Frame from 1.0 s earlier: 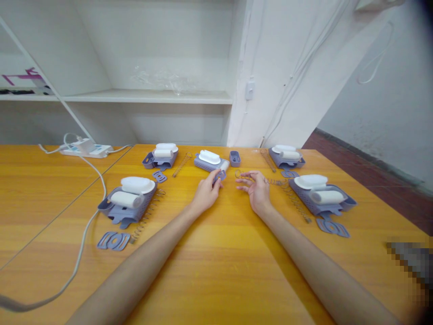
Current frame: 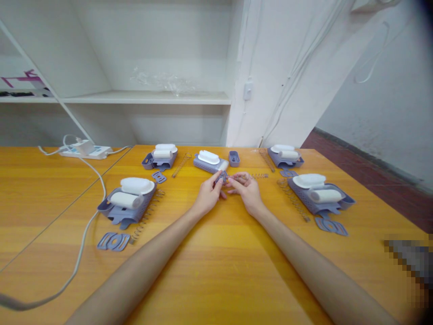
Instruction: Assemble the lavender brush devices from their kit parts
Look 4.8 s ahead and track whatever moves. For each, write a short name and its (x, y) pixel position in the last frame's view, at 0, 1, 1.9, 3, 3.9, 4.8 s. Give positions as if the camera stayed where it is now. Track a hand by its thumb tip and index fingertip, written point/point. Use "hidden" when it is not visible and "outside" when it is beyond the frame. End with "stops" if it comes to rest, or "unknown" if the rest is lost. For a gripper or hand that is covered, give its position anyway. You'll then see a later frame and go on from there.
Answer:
long metal coil spring: (247, 177) (248, 182) (246, 182) (245, 181) (235, 176) (238, 174)
right hand: (231, 180)/(236, 177) (229, 181)/(230, 179) (229, 181)/(230, 178) (226, 183)/(228, 176) (226, 188)/(225, 180) (225, 189)/(226, 181)

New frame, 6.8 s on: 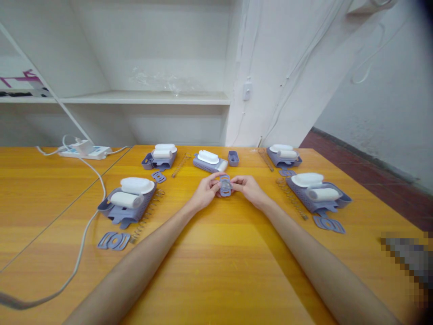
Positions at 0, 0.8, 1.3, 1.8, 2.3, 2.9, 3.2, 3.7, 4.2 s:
lavender slotted plate: (225, 186) (226, 184) (226, 184) (226, 185) (226, 184) (220, 180) (218, 180) (258, 155) (251, 155)
long metal coil spring: (225, 173) (223, 171) (222, 168) (222, 165) (234, 163) (226, 159) (222, 160) (248, 170) (242, 170)
lavender end cap: (233, 159) (233, 159) (233, 159) (233, 159) (233, 159) (235, 164) (230, 185) (234, 186) (233, 194)
left hand: (226, 184)/(227, 175) (227, 184)/(223, 173) (226, 182)/(224, 174) (225, 182)/(227, 175) (226, 181)/(224, 175) (224, 179)/(218, 175) (220, 177)/(216, 176) (222, 180)/(222, 176) (242, 204)/(228, 183)
right hand: (228, 185)/(228, 186) (230, 179)/(228, 181) (230, 181)/(227, 182) (230, 183)/(231, 188) (229, 178)/(226, 179) (232, 170)/(236, 171) (235, 177)/(231, 169) (243, 167)/(244, 164) (235, 170)/(233, 170)

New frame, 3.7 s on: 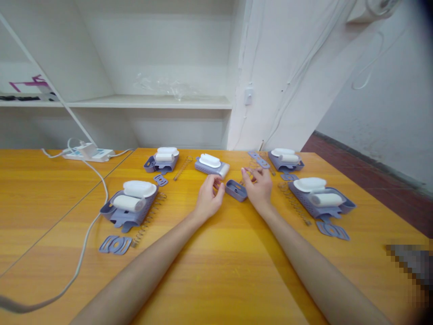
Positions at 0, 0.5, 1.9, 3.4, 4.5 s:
lavender slotted plate: (260, 160) (253, 159) (248, 171) (228, 153) (233, 150)
long metal coil spring: (250, 174) (244, 175) (237, 179) (225, 170) (225, 164)
lavender end cap: (236, 190) (235, 198) (228, 190) (225, 187) (218, 182)
left hand: (224, 185)/(225, 181) (244, 209)/(230, 187) (232, 198)/(227, 177) (229, 190)/(218, 173) (224, 182)/(210, 173)
right hand: (245, 172)/(246, 168) (237, 174)/(235, 174) (228, 178)/(230, 179) (225, 183)/(226, 174) (237, 177)/(230, 170)

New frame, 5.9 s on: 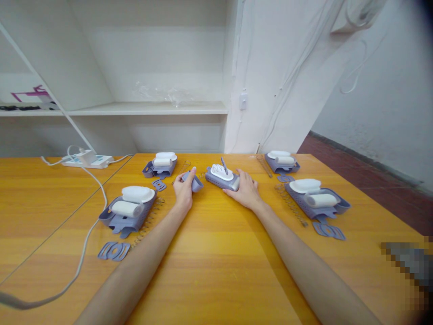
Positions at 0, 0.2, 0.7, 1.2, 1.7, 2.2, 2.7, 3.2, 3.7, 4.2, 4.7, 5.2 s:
lavender slotted plate: (224, 166) (219, 162) (214, 161) (213, 162) (216, 163) (221, 170) hidden hidden hidden hidden hidden hidden
long metal coil spring: (207, 172) (205, 170) (203, 168) (202, 168) (203, 169) (207, 175) (209, 182) hidden hidden hidden hidden hidden
lavender end cap: (194, 182) (193, 182) (190, 180) (189, 180) (190, 180) (188, 180) (195, 180) (203, 183) (203, 184) (203, 184) (201, 185) (205, 185)
lavender housing with white oval mount: (223, 177) (226, 177) (232, 178) (236, 178) (240, 177) (241, 177) (235, 183) (228, 184) (226, 183) (225, 185) stops
left hand: (193, 171)/(190, 173) (190, 170)/(189, 173) (183, 170)/(182, 172) (180, 170)/(181, 173) (182, 171)/(181, 173) (190, 171)/(182, 171) (199, 171)/(194, 170) (207, 175)/(205, 171) (203, 173)/(204, 172) (209, 177)/(204, 171) (203, 176)/(204, 173) (210, 178)/(207, 173)
right hand: (226, 190)/(235, 170) (229, 189)/(237, 172) (247, 189)/(241, 169) (251, 174)/(252, 166) (256, 173)/(254, 168) (258, 173)/(256, 167) (252, 174)/(249, 168) (246, 175)/(242, 170) (244, 176)/(241, 169) (241, 177)/(239, 169) (236, 180)/(233, 171) (238, 175)/(239, 171)

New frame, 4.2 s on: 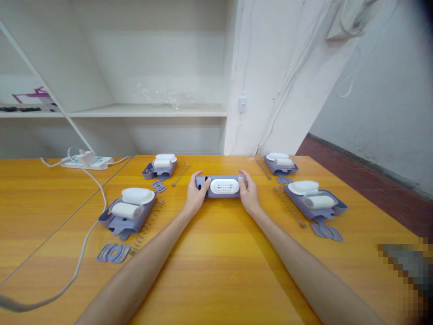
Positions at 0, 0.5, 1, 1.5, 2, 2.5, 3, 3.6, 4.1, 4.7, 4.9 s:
lavender end cap: (202, 186) (201, 187) (205, 186) (208, 186) (220, 192) (220, 183) (217, 173) stops
lavender housing with white oval mount: (225, 187) (220, 188) (223, 187) (222, 186) (218, 180) (219, 172) (217, 164) stops
left hand: (208, 179)/(204, 173) (203, 178)/(204, 174) (210, 180)/(206, 174) (222, 192)/(208, 175) (219, 188)/(215, 179) (219, 191)/(217, 191) (222, 194)/(217, 197) (222, 194)/(217, 197) (220, 194)/(217, 196) (220, 195)/(216, 200) (220, 196)/(216, 200)
right hand: (240, 179)/(238, 171) (235, 182)/(233, 173) (237, 177)/(238, 173) (238, 178)/(237, 175) (221, 196)/(225, 183) (220, 186)/(225, 173) (220, 174)/(223, 164) (226, 173)/(227, 164) (225, 194)/(222, 192) (231, 197)/(231, 195) (230, 198)/(230, 196)

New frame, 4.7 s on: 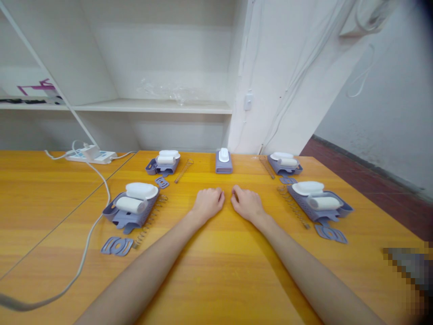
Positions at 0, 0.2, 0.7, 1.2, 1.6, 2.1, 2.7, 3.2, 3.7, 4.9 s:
white oval mount: (308, 188) (308, 188) (308, 188) (308, 188) (308, 188) (305, 188) (267, 188) (219, 211) hidden (193, 191)
white cylindrical roll: (325, 203) (325, 203) (325, 203) (325, 203) hidden hidden hidden (227, 213) (228, 205) hidden
left hand: (224, 193)/(219, 198) (224, 193)/(219, 198) (225, 193)/(219, 198) (224, 193)/(218, 198) (224, 193)/(218, 198) (224, 193)/(218, 198) (224, 193)/(219, 198) (225, 190)/(223, 194) (241, 216)/(240, 187) (225, 197)/(222, 190)
right hand: (234, 195)/(234, 193) (234, 196)/(234, 194) (234, 196)/(233, 194) (277, 170)/(280, 165) (289, 189)/(301, 181) (297, 188)/(305, 183) (266, 195)/(266, 188) (218, 219)/(217, 204) (237, 200)/(235, 189) unknown

